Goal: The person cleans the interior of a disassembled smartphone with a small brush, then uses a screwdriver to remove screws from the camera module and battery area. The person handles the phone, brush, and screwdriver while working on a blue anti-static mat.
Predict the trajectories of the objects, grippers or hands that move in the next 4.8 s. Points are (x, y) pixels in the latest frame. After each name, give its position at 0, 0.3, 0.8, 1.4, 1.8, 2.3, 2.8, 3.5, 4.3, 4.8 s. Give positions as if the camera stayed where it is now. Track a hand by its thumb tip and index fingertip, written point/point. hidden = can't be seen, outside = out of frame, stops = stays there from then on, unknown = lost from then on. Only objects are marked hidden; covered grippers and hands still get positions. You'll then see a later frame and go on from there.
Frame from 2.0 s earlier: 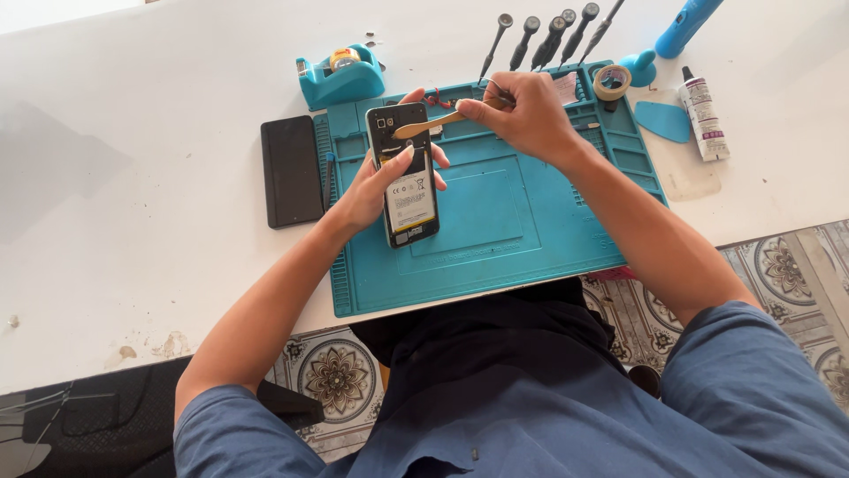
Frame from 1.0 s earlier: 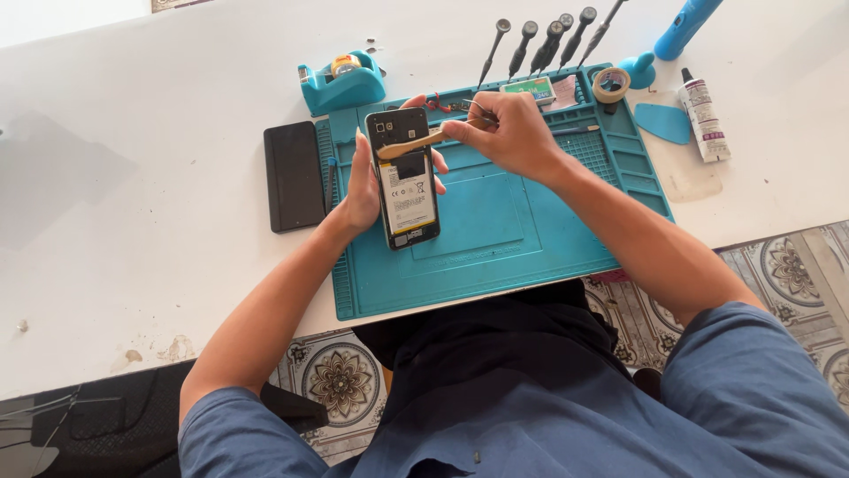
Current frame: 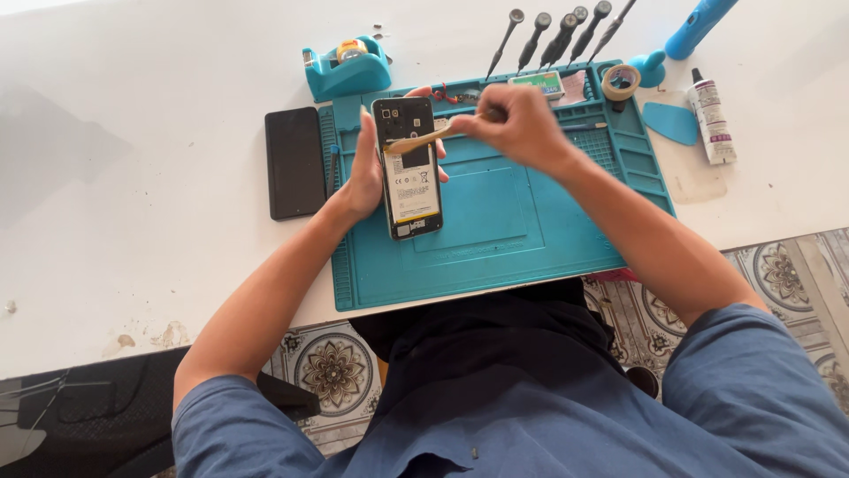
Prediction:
opened smartphone with exposed battery: (409, 167) (409, 166) (411, 159) (377, 137) (343, 114) (345, 114) (390, 138) (403, 151) stops
wooden toothbrush: (444, 133) (448, 169) (460, 177) (491, 121) (491, 139) (491, 139) (493, 143) (495, 155) (530, 135) (530, 135)
curved metal tweezers: hidden (488, 121) (488, 121) (488, 121) (517, 104) (460, 185) stops
left hand: (362, 115)/(427, 89) (353, 114)/(428, 90) (362, 109)/(430, 89) (323, 91)/(402, 85) (263, 72)/(358, 55) (258, 74)/(358, 37) (339, 79)/(419, 90) (410, 119)/(388, 68) (425, 134)/(404, 78) (424, 127)/(404, 78)
right hand: (452, 129)/(486, 132) (456, 158)/(488, 149) (466, 173)/(489, 150) (505, 109)/(519, 93) (509, 110)/(512, 98) (457, 196)/(449, 185) (464, 165)/(475, 148) (481, 174)/(485, 142) (474, 149)/(484, 127) unknown

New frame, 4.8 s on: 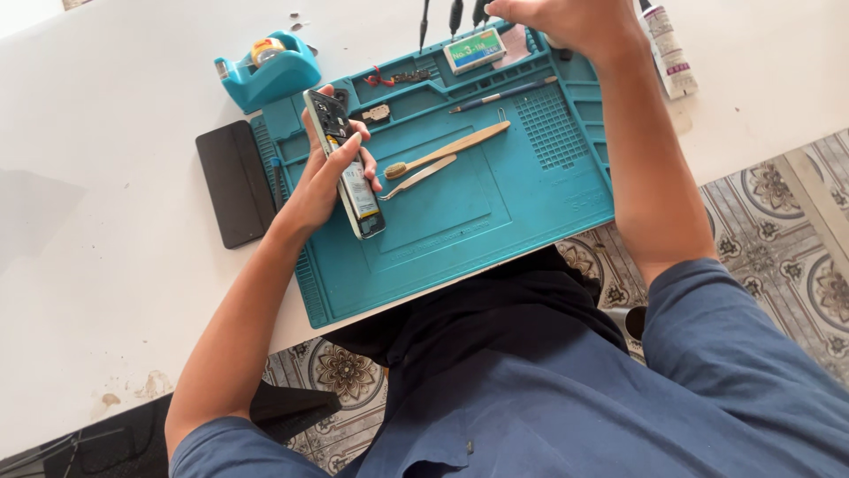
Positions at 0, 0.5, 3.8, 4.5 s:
opened smartphone with exposed battery: (345, 165) (348, 165) (386, 246) (392, 212)
left hand: (352, 136)/(321, 83) (356, 136)/(323, 86) (432, 222)/(411, 192) (412, 241)/(427, 169)

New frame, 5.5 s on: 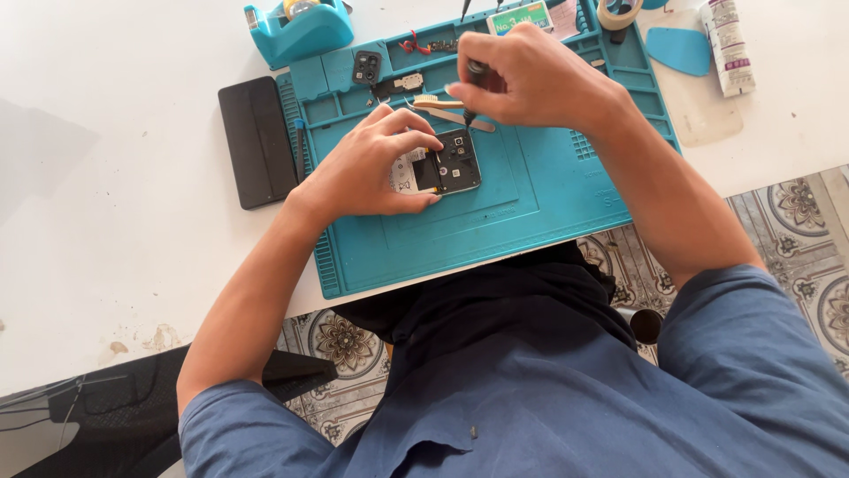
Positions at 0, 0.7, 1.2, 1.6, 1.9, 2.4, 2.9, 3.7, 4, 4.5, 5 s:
dark precision screwdriver: (472, 96) (474, 95) (474, 96) (473, 100) (467, 91) (455, 94) (455, 103) (465, 105) (466, 104) (465, 110) (468, 74)
left hand: (430, 201)/(436, 149) (429, 201)/(435, 150) (430, 201)/(435, 151) (431, 201)/(434, 152) (431, 201)/(433, 150) (430, 200)/(433, 150) (437, 193)/(434, 143) (471, 127)/(469, 98) (473, 133)/(452, 103) (470, 138)/(448, 111) (451, 134)/(444, 113)
right hand: (455, 94)/(471, 80) (460, 116)/(455, 75) (457, 116)/(453, 78) (459, 118)/(455, 76) (449, 107)/(462, 56) (445, 113)/(446, 55) (434, 99)/(454, 79) (451, 108)/(460, 81) (450, 100)/(463, 80) (448, 100)/(463, 81) (461, 65)/(481, 48)

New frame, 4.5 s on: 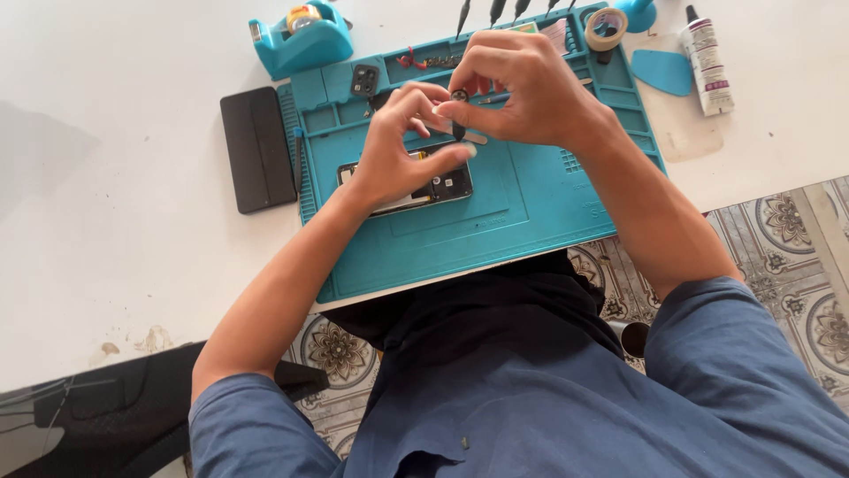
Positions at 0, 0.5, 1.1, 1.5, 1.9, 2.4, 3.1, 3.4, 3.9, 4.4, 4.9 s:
dark precision screwdriver: (459, 119) (463, 86) (456, 93) (464, 87) (454, 112) (437, 124) (433, 129) (431, 130) (429, 122) (426, 133) (428, 135)
left hand: (464, 147)/(443, 121) (446, 143)/(439, 123) (444, 136)/(438, 129) (429, 126)/(422, 122) (388, 119)/(384, 115) (374, 126)/(379, 119) (393, 118)/(380, 107) (408, 129)/(402, 122) (437, 141)/(419, 130) (440, 159)/(423, 128) (440, 188)/(406, 136)
right hand: (443, 110)/(458, 92) (456, 77)/(475, 62) (450, 76)/(469, 60) (462, 67)/(476, 57) (445, 92)/(464, 81) (428, 112)/(440, 91) (424, 122)/(438, 98) (423, 123)/(432, 98) (426, 110)/(418, 93) (415, 125)/(415, 106) (417, 130)/(420, 110)

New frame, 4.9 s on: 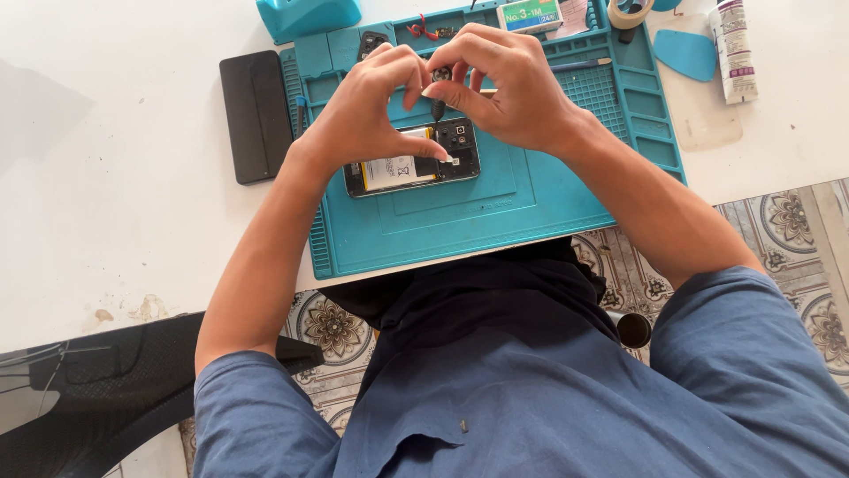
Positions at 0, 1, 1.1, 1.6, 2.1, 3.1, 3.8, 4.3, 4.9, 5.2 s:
dark precision screwdriver: (439, 100) (441, 98) (443, 97) (450, 77) (455, 68) (446, 126) (445, 128) stops
left hand: (448, 160)/(415, 101) (419, 72)/(415, 95) (421, 75)/(415, 93) (432, 118)/(431, 94) (425, 104)/(419, 95) (393, 90)/(389, 80) (424, 154)/(429, 117) (447, 166)/(448, 127) (426, 179)/(418, 131) (427, 179)/(417, 130)
right hand: (428, 94)/(432, 72) (429, 91)/(442, 67) (431, 90)/(446, 66) (445, 66)/(461, 45) (455, 56)/(468, 32) (432, 115)/(444, 94) (431, 121)/(440, 100) (435, 120)/(440, 109) (430, 131)/(439, 115) (431, 128)/(438, 112)

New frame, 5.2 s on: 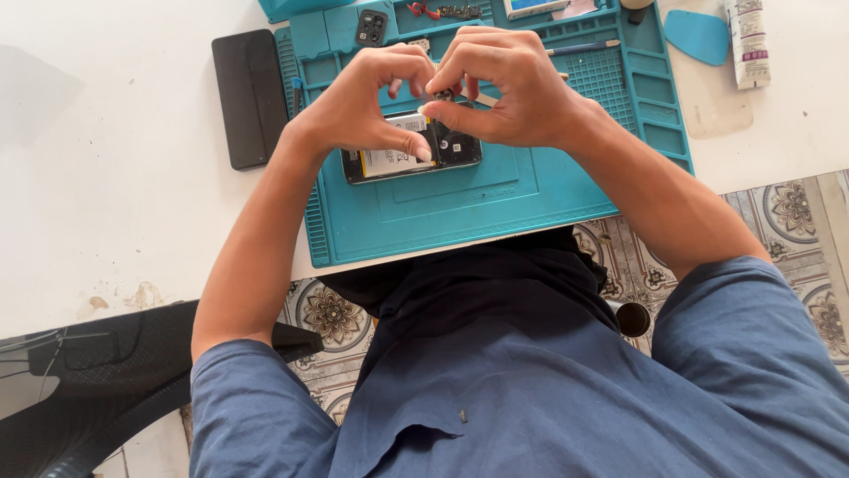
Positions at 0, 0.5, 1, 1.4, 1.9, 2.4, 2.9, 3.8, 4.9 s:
dark precision screwdriver: (442, 116) (450, 93) (455, 61) (465, 53) (462, 56) (450, 118) (444, 123) (443, 129) (450, 139)
left hand: (426, 164)/(417, 113) (432, 151)/(422, 105) (434, 116)/(429, 100) (384, 59)/(383, 62) (372, 65)/(376, 64) (434, 141)/(423, 88) (432, 140)/(414, 95) (446, 156)/(426, 116) (424, 181)/(405, 137)
right hand: (430, 110)/(438, 93) (438, 79)/(456, 61) (452, 44)/(470, 26) (468, 34)/(480, 21) (461, 37)/(477, 23) (441, 103)/(454, 83) (432, 110)/(441, 91) (428, 127)/(452, 107) (429, 131)/(453, 121)

